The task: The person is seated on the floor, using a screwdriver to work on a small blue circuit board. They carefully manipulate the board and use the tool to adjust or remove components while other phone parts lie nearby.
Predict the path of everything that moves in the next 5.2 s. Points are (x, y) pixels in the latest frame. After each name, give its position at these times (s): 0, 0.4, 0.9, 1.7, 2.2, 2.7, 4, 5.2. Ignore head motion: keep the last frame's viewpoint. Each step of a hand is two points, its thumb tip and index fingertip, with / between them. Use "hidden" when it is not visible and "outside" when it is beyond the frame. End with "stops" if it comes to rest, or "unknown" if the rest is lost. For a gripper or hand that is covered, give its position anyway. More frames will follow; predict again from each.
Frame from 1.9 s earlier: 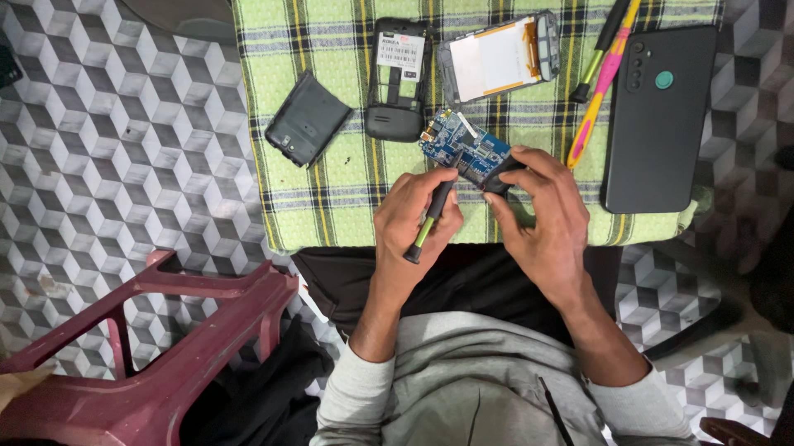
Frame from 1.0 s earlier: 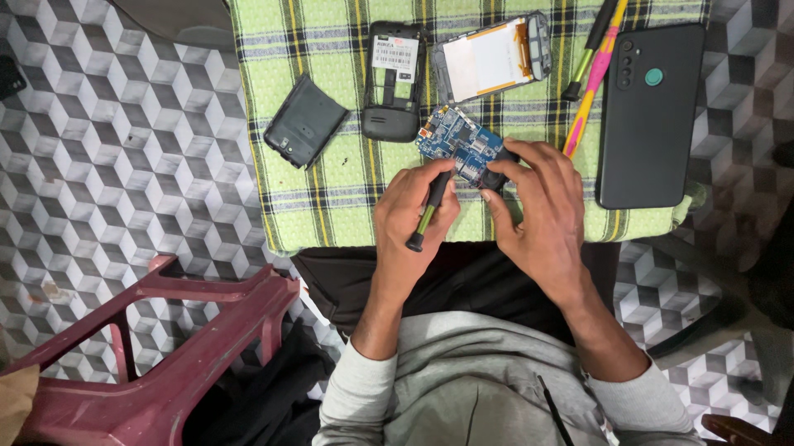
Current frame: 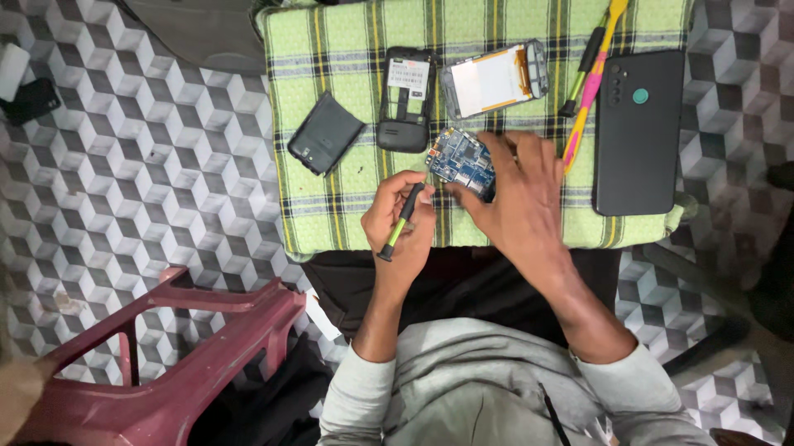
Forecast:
left hand: (426, 193)/(419, 174) (426, 195)/(421, 173) (430, 193)/(426, 174) (434, 194)/(432, 170) (433, 191)/(431, 169) (433, 191)/(431, 167) (440, 190)/(442, 169) (423, 191)/(425, 173)

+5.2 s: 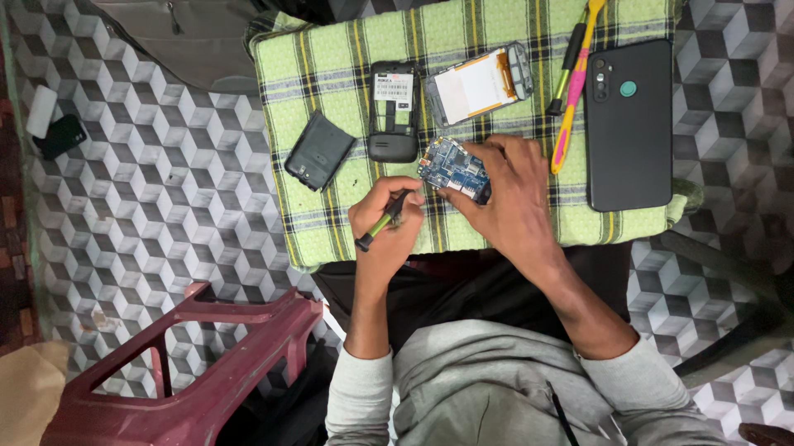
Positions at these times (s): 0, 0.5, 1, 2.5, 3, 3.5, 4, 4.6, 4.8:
left hand: (414, 198)/(414, 181) (406, 189)/(398, 174) (417, 209)/(417, 191) (423, 209)/(416, 193) (417, 207)/(410, 193) (414, 204)/(407, 190) (418, 205)/(409, 190) (406, 200)/(398, 184) (407, 200)/(400, 184)
right hand: (448, 193)/(470, 146) (464, 205)/(474, 144) (459, 196)/(478, 144) stops

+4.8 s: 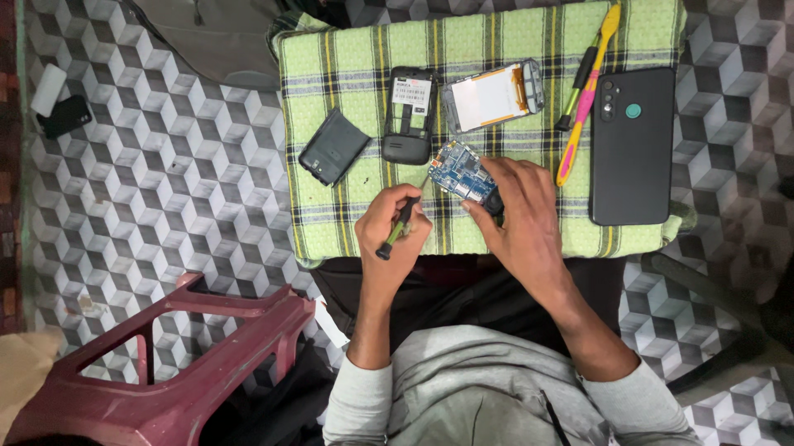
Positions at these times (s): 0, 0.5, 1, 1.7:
black and green screwdriver: (402, 219) (401, 226) (399, 221) (296, 162)
left hand: (417, 206)/(412, 190) (415, 211)/(412, 197) (414, 208)/(408, 192) (327, 163)/(308, 184)

